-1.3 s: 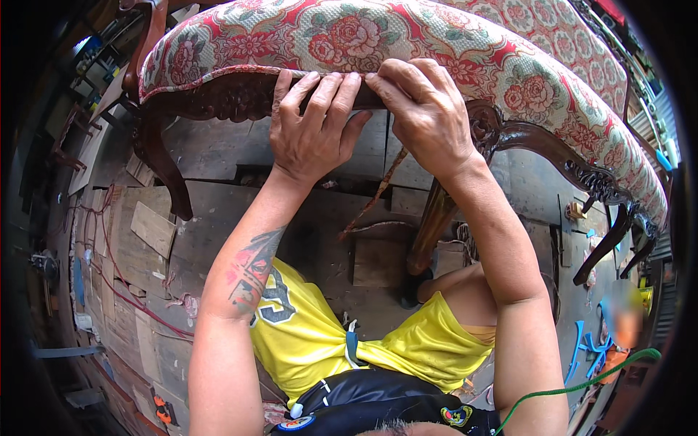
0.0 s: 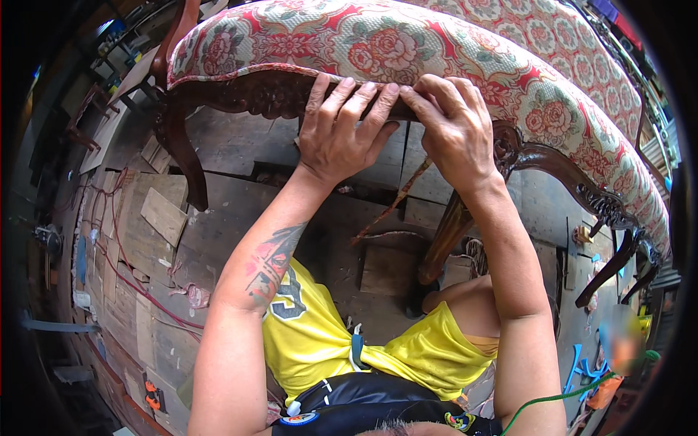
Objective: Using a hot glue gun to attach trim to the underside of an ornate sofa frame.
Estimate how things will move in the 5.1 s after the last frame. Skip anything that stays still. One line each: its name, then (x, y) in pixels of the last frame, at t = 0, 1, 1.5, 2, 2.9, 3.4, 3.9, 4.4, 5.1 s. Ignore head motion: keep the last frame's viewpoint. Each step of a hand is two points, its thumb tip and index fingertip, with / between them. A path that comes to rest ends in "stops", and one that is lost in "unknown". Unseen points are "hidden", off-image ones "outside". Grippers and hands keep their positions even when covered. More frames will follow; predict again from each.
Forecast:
floral fabric piping trim: (416, 177) (411, 173) (407, 174) (374, 215) (433, 122) (434, 120) (428, 124) (419, 123) (417, 119)
left hand: (394, 122)/(396, 90) (413, 128)/(406, 94) (416, 131)/(407, 92) (406, 120)/(402, 89) (405, 128)/(393, 90) (405, 125)/(394, 89) (398, 120)/(386, 86) (389, 113)/(379, 83) (388, 111)/(378, 82)
right hand: (425, 116)/(407, 89) (443, 113)/(415, 91) (444, 111)/(417, 88) (380, 139)/(363, 113) (300, 219)/(295, 193) (311, 207)/(305, 197) (300, 213)/(301, 200) (288, 215)/(301, 199) (285, 214)/(295, 199)

